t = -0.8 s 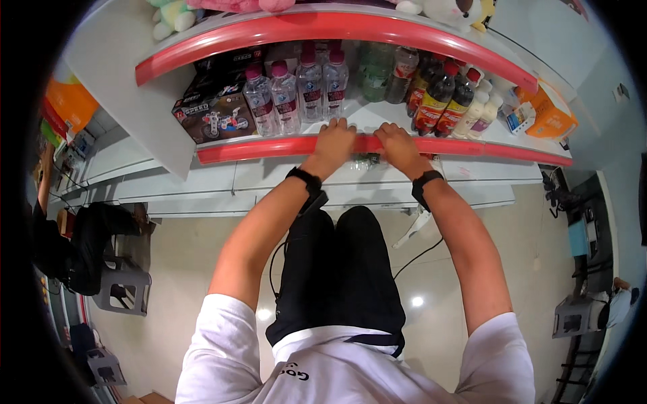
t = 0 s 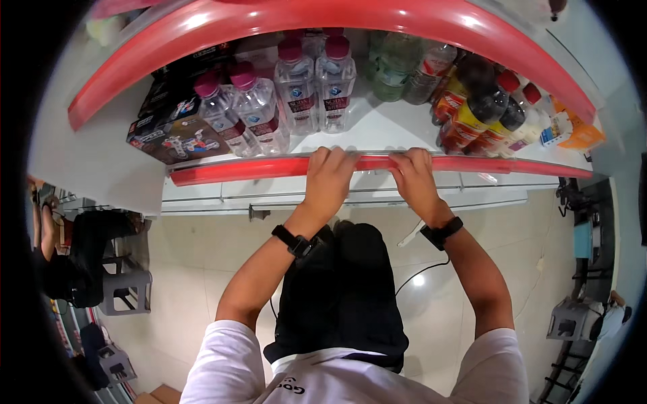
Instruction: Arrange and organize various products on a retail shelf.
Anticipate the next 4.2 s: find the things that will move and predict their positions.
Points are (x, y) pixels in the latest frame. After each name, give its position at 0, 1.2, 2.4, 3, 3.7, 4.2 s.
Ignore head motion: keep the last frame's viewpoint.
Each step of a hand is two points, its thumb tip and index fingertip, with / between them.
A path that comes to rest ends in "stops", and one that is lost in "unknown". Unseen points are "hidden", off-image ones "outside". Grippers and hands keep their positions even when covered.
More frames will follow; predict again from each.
left hand: (350, 166)/(355, 154) (352, 155)/(350, 153) (354, 150)/(351, 147) (358, 148)/(354, 145) (359, 146)/(359, 145) (364, 151)/(373, 143)
right hand: (395, 168)/(392, 155) (402, 159)/(397, 154) (398, 151)/(394, 149) stops

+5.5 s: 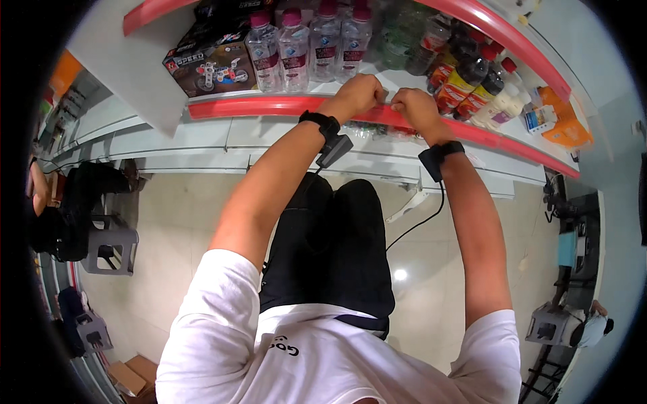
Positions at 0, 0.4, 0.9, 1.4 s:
red shelf edge strip: (382, 114) (393, 114) (398, 116) (401, 114)
left hand: (375, 98)/(380, 97) (371, 102)/(375, 99) (374, 115)/(384, 99) (379, 104)/(388, 96)
right hand: (400, 104)/(400, 101) (413, 112)/(410, 108) (419, 110)/(418, 108) (415, 115)/(416, 110)

